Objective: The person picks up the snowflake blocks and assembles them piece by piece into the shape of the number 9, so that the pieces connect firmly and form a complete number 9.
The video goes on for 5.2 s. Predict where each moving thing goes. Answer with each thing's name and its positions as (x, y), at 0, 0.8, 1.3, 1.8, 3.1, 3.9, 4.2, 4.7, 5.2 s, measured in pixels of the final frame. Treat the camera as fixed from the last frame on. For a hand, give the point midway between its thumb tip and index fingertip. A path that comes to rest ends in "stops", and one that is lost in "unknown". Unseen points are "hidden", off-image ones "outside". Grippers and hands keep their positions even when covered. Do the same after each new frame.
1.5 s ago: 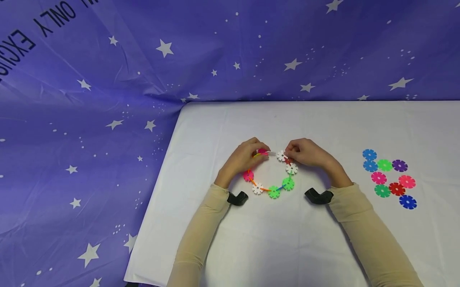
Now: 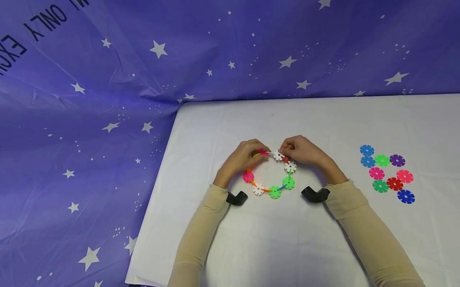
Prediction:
ring of multicolored snowflake blocks: (269, 171) (270, 174) (270, 173) (271, 167) (268, 168) (268, 169) (269, 169) (269, 169) (278, 167)
left hand: (268, 155) (268, 157) (263, 154) (259, 148) (265, 150) (263, 152) (262, 153) (257, 157) (266, 154)
right hand: (280, 154) (279, 155) (281, 153) (295, 161) (282, 155) (282, 155) (284, 156) (284, 155) (310, 145)

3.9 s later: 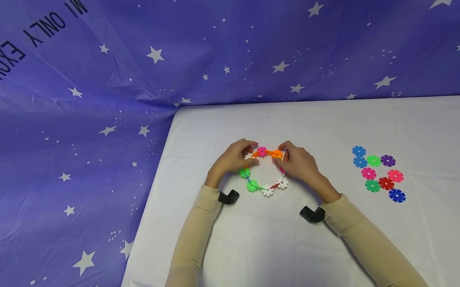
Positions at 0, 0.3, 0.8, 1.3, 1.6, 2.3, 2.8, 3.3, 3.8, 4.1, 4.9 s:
ring of multicolored snowflake blocks: (264, 171) (264, 170) (265, 170) (273, 168) (283, 167) (292, 165) (294, 165) (292, 165) (292, 164) (293, 164) (296, 167)
light blue snowflake block: (359, 151) (359, 151) (359, 151) (359, 151) (360, 152) (362, 152) (363, 149) (317, 145) (310, 145) stops
left hand: (258, 154) (258, 155) (252, 159) (261, 156) (273, 151) (300, 146) (304, 148) stops
right hand: (277, 156) (278, 158) (279, 157) (303, 147) (347, 144) (359, 152) (361, 146) (320, 144) (311, 144) (309, 145) (314, 144)

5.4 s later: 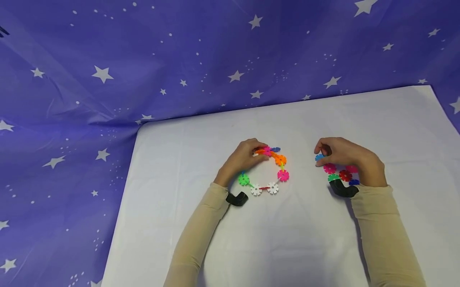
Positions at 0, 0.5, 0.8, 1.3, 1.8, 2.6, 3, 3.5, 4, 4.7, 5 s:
light blue snowflake block: (320, 158) (320, 158) (321, 156) (299, 147) (289, 148) (285, 148) stops
left hand: (268, 153) (268, 153) (268, 153) (272, 149) (274, 152) stops
right hand: (316, 160) (318, 160) (318, 158) (293, 148) (287, 147) (284, 146) stops

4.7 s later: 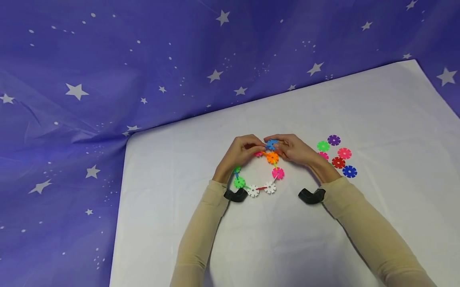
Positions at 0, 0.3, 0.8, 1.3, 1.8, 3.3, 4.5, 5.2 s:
light green snowflake block: (323, 146) (323, 146) (322, 145) (320, 141) (287, 146) (283, 145) stops
purple snowflake block: (333, 140) (333, 140) (333, 140) (333, 140) (333, 140) (333, 140) (310, 138) (292, 144)
left hand: (265, 148) (265, 148) (266, 149) (266, 148) (279, 146) (277, 148) (283, 143) (281, 141)
right hand: (269, 143) (269, 141) (315, 143) (320, 143) (289, 147) (283, 147) (312, 134) (293, 141)

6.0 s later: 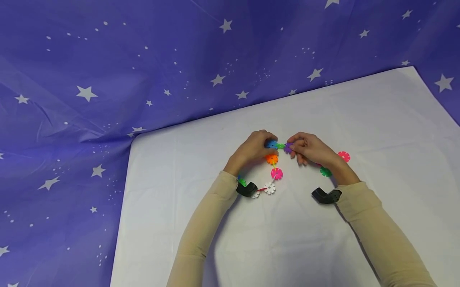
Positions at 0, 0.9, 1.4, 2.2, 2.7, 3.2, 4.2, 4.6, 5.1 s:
ring of multicolored snowflake blocks: (257, 171) (255, 170) (250, 171) (251, 171) (251, 171) (252, 173) (245, 178) stops
light blue snowflake block: (272, 145) (270, 144) (267, 146) (268, 147) (268, 147) (267, 148) (260, 151) (265, 154) (263, 154)
light green snowflake block: (280, 146) (277, 146) (274, 146) (275, 147) (273, 149) (274, 149) (270, 150) stops
left hand: (276, 146) (273, 145) (264, 147) (269, 149) (271, 149) (272, 152) (264, 154) (269, 157) (254, 159)
right hand: (288, 145) (283, 146) (282, 144) (276, 149) (276, 150) (275, 151) stops

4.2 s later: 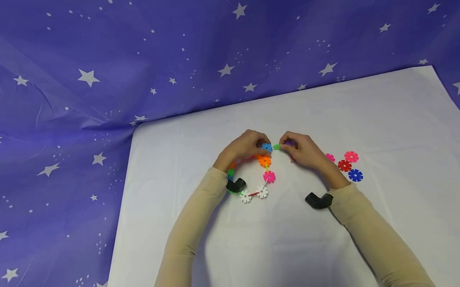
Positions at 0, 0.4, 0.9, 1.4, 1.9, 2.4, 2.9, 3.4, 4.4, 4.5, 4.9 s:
pink snowflake block: (330, 158) (330, 158) (330, 158) (330, 158) (330, 158) (330, 158) (330, 158) (327, 156) (298, 146) stops
left hand: (270, 151) (276, 154) (260, 155) (263, 155) (263, 155) (261, 154) (272, 146) (290, 149) stops
right hand: (279, 147) (279, 148) (279, 148) (280, 148) (280, 148) (278, 148) (323, 150) (324, 156) (296, 148) stops

